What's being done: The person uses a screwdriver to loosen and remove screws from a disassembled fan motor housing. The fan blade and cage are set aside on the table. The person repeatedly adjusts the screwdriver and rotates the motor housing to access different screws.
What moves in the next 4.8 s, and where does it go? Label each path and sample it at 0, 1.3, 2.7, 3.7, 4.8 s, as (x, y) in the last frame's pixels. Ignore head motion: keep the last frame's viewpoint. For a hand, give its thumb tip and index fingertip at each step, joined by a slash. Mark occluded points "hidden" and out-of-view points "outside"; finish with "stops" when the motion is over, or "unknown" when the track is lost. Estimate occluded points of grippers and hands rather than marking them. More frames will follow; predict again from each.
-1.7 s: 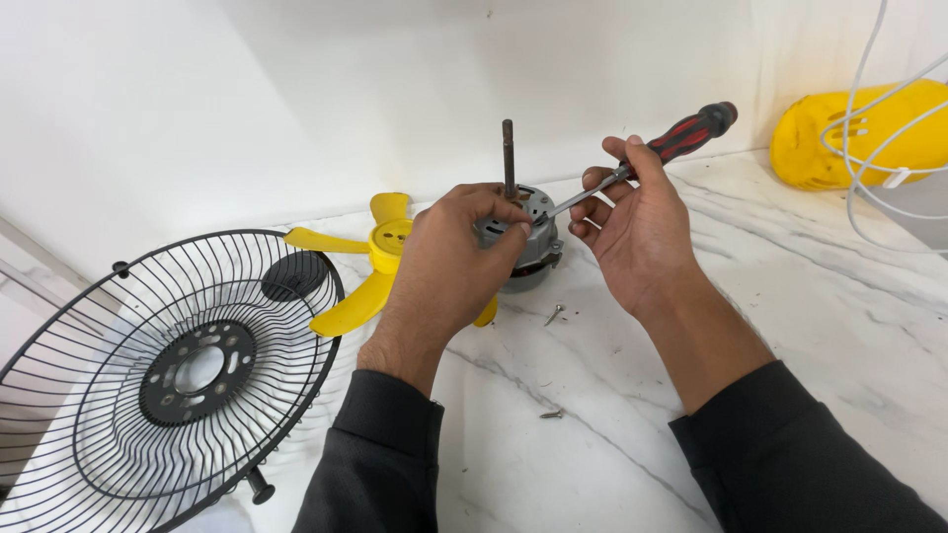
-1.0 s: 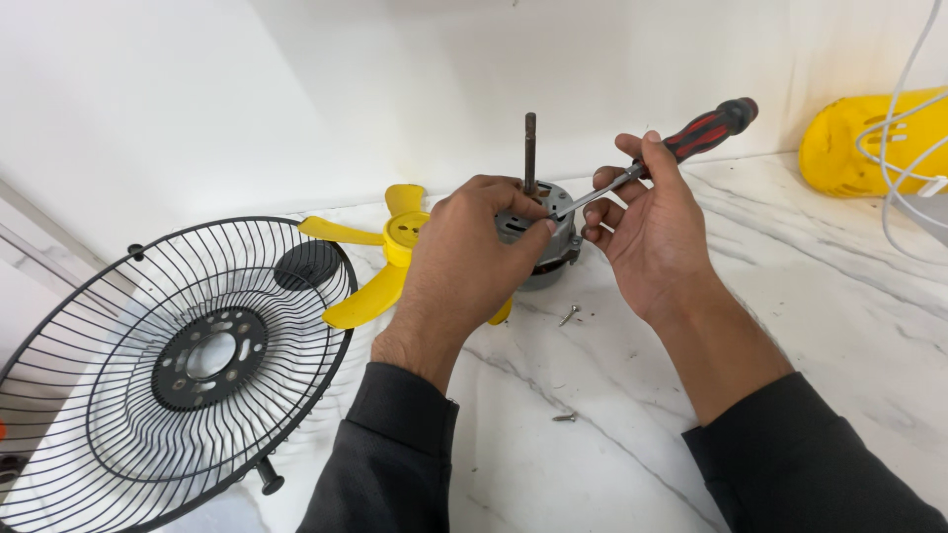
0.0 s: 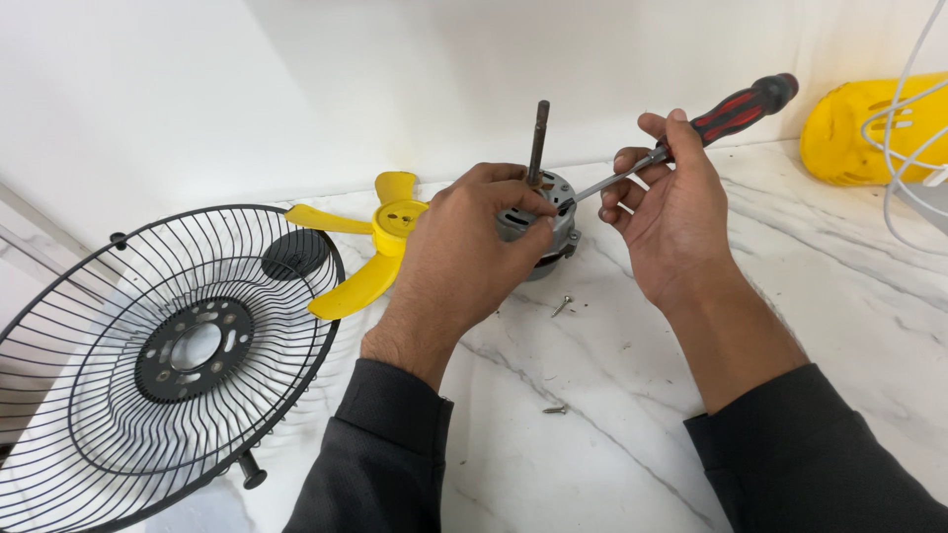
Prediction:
red and black screwdriver: (687, 138) (686, 124) (684, 123) (642, 58) (634, 58)
right hand: (681, 114)/(642, 128) (680, 101)/(638, 107) (678, 97)/(633, 100) (612, 48)/(597, 33) (598, 50)/(601, 21)

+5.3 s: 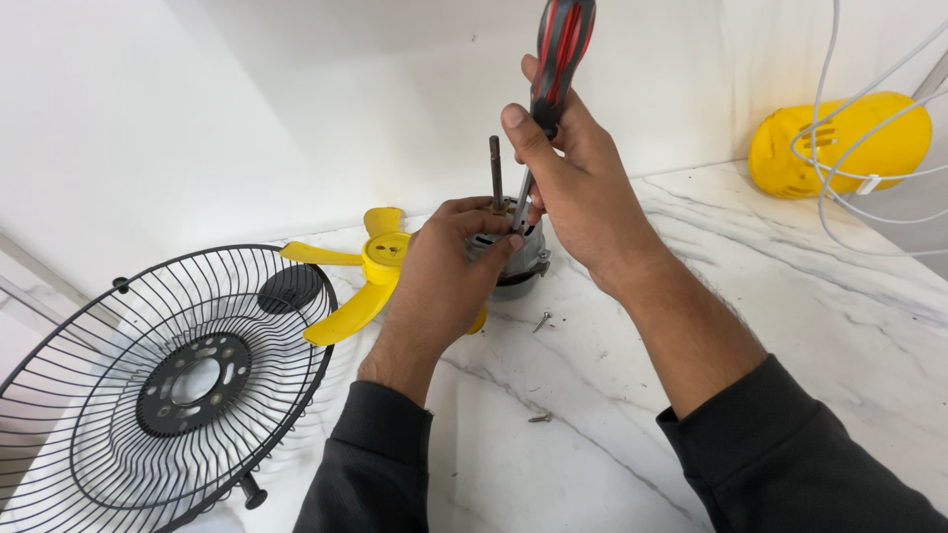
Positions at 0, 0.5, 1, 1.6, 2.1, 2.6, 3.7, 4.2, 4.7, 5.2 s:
red and black screwdriver: (545, 113) (529, 111) (525, 109) (527, 109) (531, 104) (539, 104) (533, 113) (532, 115) (538, 114) (539, 119)
left hand: (518, 242)/(511, 229) (524, 245)/(507, 240) (525, 243)/(504, 249) (526, 244)/(507, 244) (526, 244)/(514, 231) (525, 245)/(503, 247) (522, 248)/(512, 238) (520, 250)/(514, 237) (525, 250)/(506, 247) (514, 260)/(510, 245)
right hand: (511, 116)/(526, 70) (508, 129)/(533, 102) (507, 130)/(524, 116) (532, 113)/(533, 116) (524, 117)/(520, 116) (532, 110)/(529, 118) (540, 114)/(536, 115) (524, 129)/(530, 103) (528, 119)/(526, 121) (528, 127)/(541, 118)

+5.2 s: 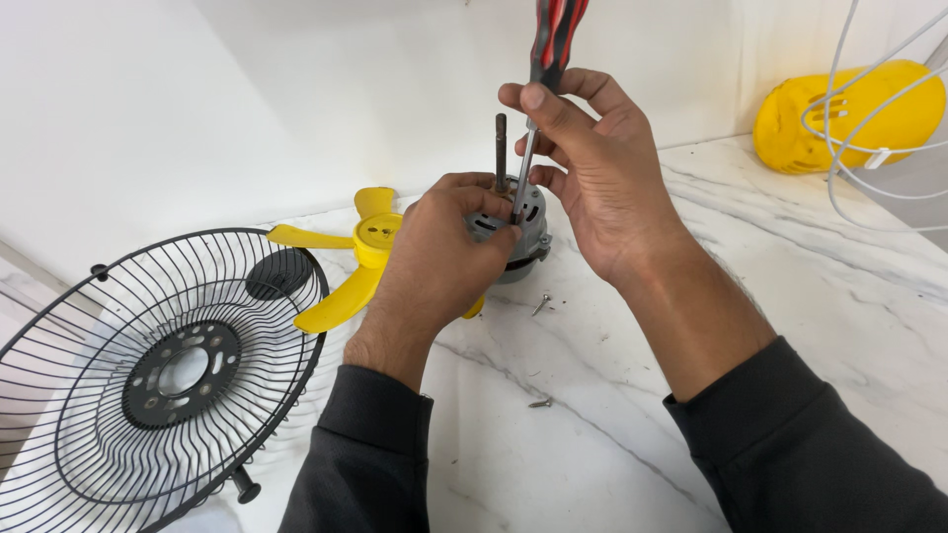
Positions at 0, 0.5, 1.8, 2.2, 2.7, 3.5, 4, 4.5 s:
red and black screwdriver: (542, 84) (599, 81) (602, 88) (595, 88) (592, 90) (566, 88) (555, 84) (541, 81)
left hand: (513, 238)/(509, 223) (514, 244)/(513, 216) (521, 243)/(495, 217) (521, 245)/(495, 226) (520, 226)/(507, 207) (517, 228)/(509, 212) (526, 224)/(510, 222) (530, 225)/(508, 224)
right hand: (530, 93)/(543, 85) (599, 73)/(601, 72) (605, 82)/(604, 91) (595, 87)/(599, 90) (596, 86)/(596, 89) (566, 87)/(573, 73) (541, 94)/(542, 70) (527, 99)/(543, 77)

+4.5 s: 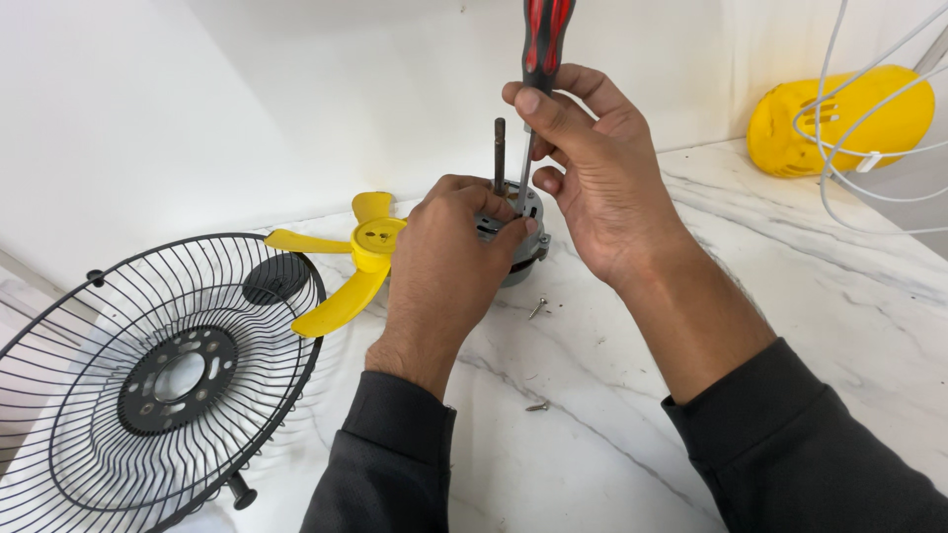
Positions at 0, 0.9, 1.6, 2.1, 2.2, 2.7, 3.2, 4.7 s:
red and black screwdriver: (536, 86) (565, 91) (617, 100) (613, 119) (615, 119) (611, 125) (616, 125) (576, 173)
right hand: (523, 103)/(539, 82) (561, 88)/(540, 83) (611, 104)/(607, 103) (615, 121)/(609, 119) (615, 121)/(608, 118) (616, 125)/(607, 120) (617, 125)/(609, 120) (586, 156)/(567, 173)

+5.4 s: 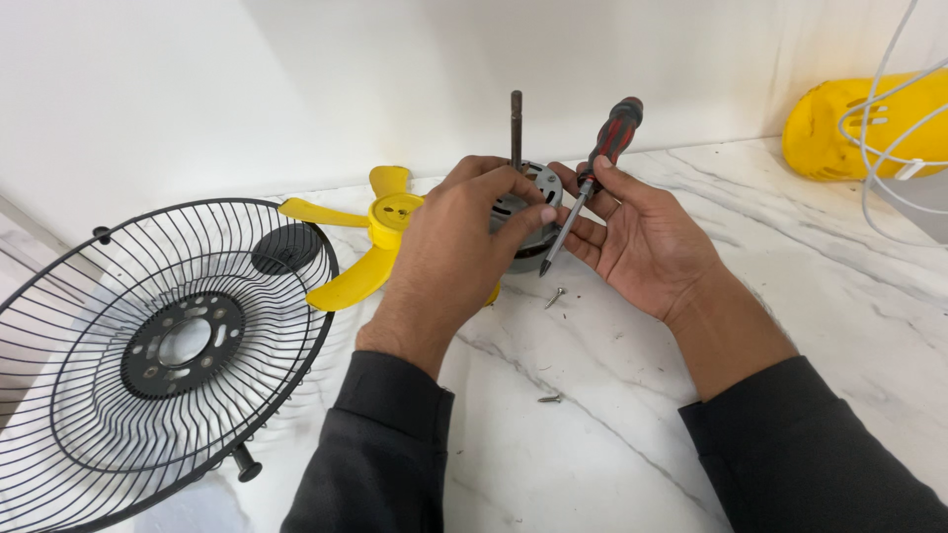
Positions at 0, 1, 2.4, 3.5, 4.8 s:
red and black screwdriver: (595, 175) (599, 174) (657, 129) (658, 131) (672, 129)
left hand: (544, 217)/(525, 209) (523, 219)/(525, 208) (536, 235)/(530, 202) (538, 238)/(509, 222) (533, 236)/(527, 200)
right hand: (603, 157)/(586, 175) (606, 154)/(595, 175) (658, 119)/(649, 139) (662, 121)/(652, 139) (674, 113)/(669, 132)

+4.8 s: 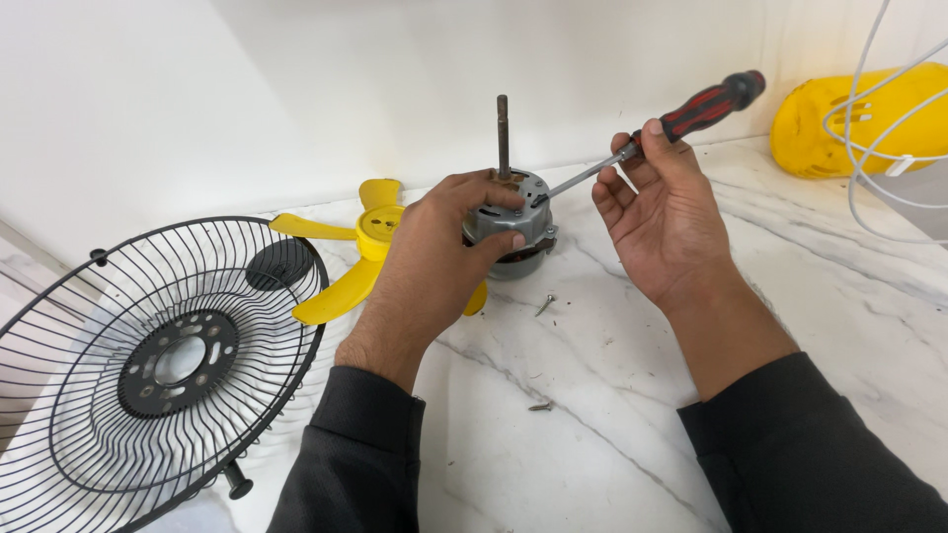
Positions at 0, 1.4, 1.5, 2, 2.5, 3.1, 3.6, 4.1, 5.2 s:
red and black screwdriver: (653, 135) (600, 77) (593, 76) (555, 81) (555, 74) (548, 77) stops
left hand: (521, 243)/(515, 208) (520, 229)/(509, 203) (519, 227)/(509, 203) (515, 226)/(508, 213) (520, 226)/(510, 211) (514, 234)/(512, 216) (509, 237)/(512, 217) (511, 231)/(512, 216) (523, 232)/(499, 229)
right hand: (655, 119)/(651, 138) (583, 81)/(591, 78) (574, 85)/(584, 78) (527, 102)/(541, 91) (533, 92)/(540, 81) (530, 97)/(519, 86) (535, 90)/(544, 80) (542, 88)/(552, 74) (550, 88)/(534, 89)

